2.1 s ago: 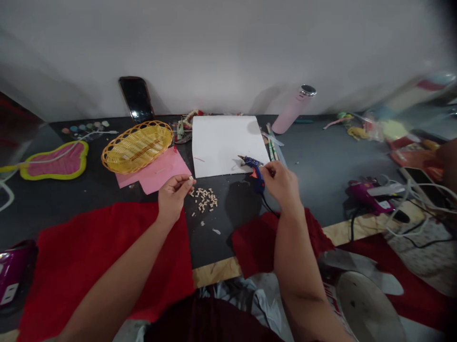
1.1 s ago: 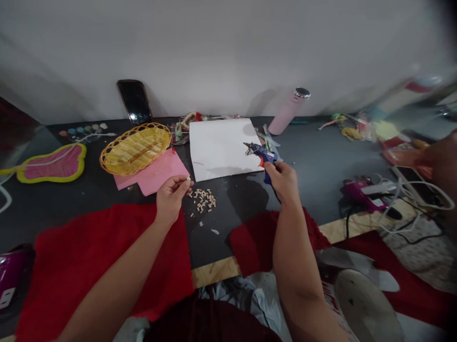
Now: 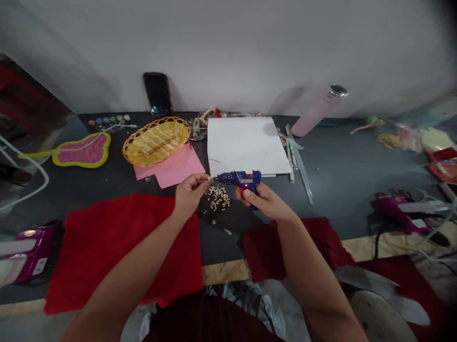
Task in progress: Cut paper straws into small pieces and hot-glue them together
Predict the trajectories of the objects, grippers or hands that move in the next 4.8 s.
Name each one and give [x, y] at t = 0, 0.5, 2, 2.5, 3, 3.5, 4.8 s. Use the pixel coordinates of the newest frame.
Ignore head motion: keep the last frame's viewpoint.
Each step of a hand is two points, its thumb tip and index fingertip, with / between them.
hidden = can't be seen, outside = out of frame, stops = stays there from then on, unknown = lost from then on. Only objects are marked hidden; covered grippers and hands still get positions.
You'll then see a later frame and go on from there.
blue hot glue gun: [243, 180] [243, 180] [267, 165] stops
left hand: [210, 182]/[209, 177] [211, 183]/[209, 178] [210, 183]/[209, 177] [211, 182]/[209, 177] [211, 183]/[209, 178] [211, 183]/[210, 178] [216, 188]/[216, 184]
right hand: [245, 191]/[241, 198] [245, 191]/[243, 198] [266, 171]/[266, 177] [233, 199]/[221, 201] [222, 202]/[217, 203] [225, 194]/[219, 193] [224, 190]/[221, 187]

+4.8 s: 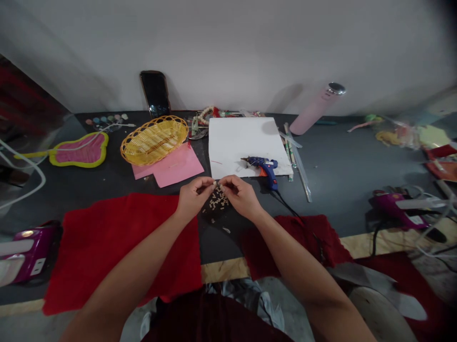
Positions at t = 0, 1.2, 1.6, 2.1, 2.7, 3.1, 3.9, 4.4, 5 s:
left hand: [215, 187]/[215, 182] [214, 185]/[213, 181] [215, 186]/[213, 182] [215, 188]/[214, 184] [218, 191]/[218, 187] [217, 192]/[219, 187] [218, 192]/[218, 185] [219, 190]/[222, 189] [218, 190]/[221, 190]
right hand: [223, 188]/[220, 185] [221, 190]/[221, 191] [219, 194]/[219, 196] [221, 193]/[219, 193] [223, 189]/[219, 188] [223, 189]/[220, 186] [221, 190]/[219, 187] stops

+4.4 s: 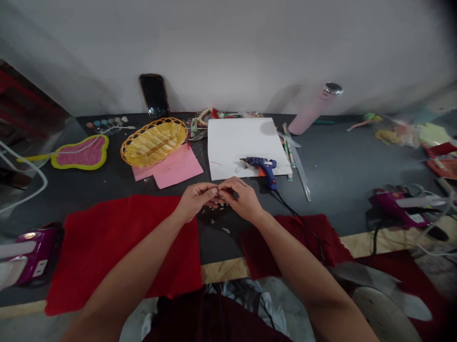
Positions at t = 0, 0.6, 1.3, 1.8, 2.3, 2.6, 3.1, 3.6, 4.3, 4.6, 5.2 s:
blue hot glue gun: [264, 164] [264, 164] [264, 164] [264, 164] [264, 164] [264, 164] [264, 164] [264, 164] [264, 166] [264, 164] [271, 157]
glued cluster of straw pieces: [217, 191] [217, 190] [217, 192] [216, 192] [217, 193] [217, 193] [218, 194] [210, 184] [206, 182] [209, 183] [210, 185]
left hand: [218, 190]/[221, 190] [217, 191]/[220, 191] [218, 192]/[219, 193] [217, 192]/[219, 193] [218, 193]/[217, 197] [215, 190]/[217, 197] [218, 197]/[219, 198] [211, 184]/[212, 184] [207, 183]/[208, 183] [206, 184]/[206, 182] [211, 186]/[209, 182]
right hand: [222, 192]/[218, 190] [221, 193]/[216, 190] [221, 194]/[215, 192] [220, 195]/[214, 191] [220, 197]/[214, 192] [220, 197]/[215, 194] [222, 196]/[216, 195] [232, 187]/[226, 179] [264, 175]/[273, 173] [264, 175]/[270, 174] [265, 172]/[265, 167]

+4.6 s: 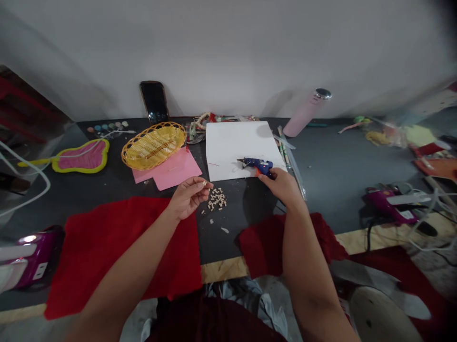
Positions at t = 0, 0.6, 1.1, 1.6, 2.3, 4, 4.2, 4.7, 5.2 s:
blue hot glue gun: [260, 165] [266, 158] [237, 175] [235, 176] [234, 177] [257, 163] stops
right hand: [261, 176]/[266, 175] [260, 172]/[261, 168] [244, 183]/[238, 183] [240, 185]/[234, 186] [239, 186]/[235, 186] [266, 166]/[266, 168] [262, 165]/[258, 166] [217, 190]/[213, 190] [219, 187]/[216, 187]

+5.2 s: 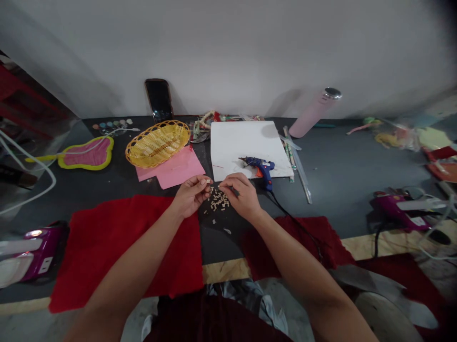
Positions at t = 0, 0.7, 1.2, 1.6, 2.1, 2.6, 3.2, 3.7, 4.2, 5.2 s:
blue hot glue gun: [261, 165] [261, 165] [261, 165] [261, 165] [261, 165] [261, 165] [261, 165] [262, 166] [270, 160] [240, 180]
glued cluster of straw pieces: [208, 181] [214, 189] [215, 190] [215, 190] [214, 191] [217, 190] [204, 178] stops
left hand: [207, 183]/[208, 182] [214, 190]/[214, 188] [216, 190]/[214, 188] [215, 191]/[214, 189] [215, 193]/[217, 180] [217, 191]/[218, 191] [202, 178]/[204, 179] [202, 179]/[204, 180] [203, 182]/[204, 182] [203, 180]/[200, 183]
right hand: [222, 188]/[220, 187] [221, 190]/[218, 191] [222, 191]/[219, 192] [222, 192]/[219, 191] [220, 197]/[213, 189] [221, 193]/[217, 188] [267, 165]/[271, 169] [261, 173]/[268, 176] [265, 167]/[262, 166] [239, 189]/[233, 193]

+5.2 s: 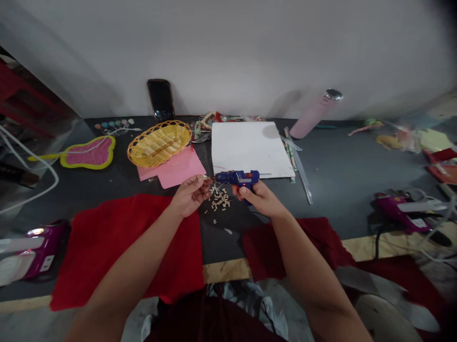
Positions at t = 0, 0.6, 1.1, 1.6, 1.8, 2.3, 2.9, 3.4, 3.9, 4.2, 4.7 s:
blue hot glue gun: [241, 180] [242, 179] [252, 166] [262, 162] stops
glued cluster of straw pieces: [206, 177] [206, 177] [207, 178] [207, 178] [207, 178] [207, 178] [217, 187] [219, 190] [219, 192] [220, 192] [221, 196]
left hand: [204, 180]/[202, 183] [204, 180]/[202, 184] [205, 180]/[205, 183] [205, 180]/[206, 182] [205, 181]/[206, 182] [206, 181]/[207, 183] [215, 188]/[216, 190] [219, 192]/[220, 192] [221, 193]/[220, 195] stops
right hand: [241, 189]/[235, 193] [241, 188]/[235, 192] [256, 173]/[247, 173] unknown

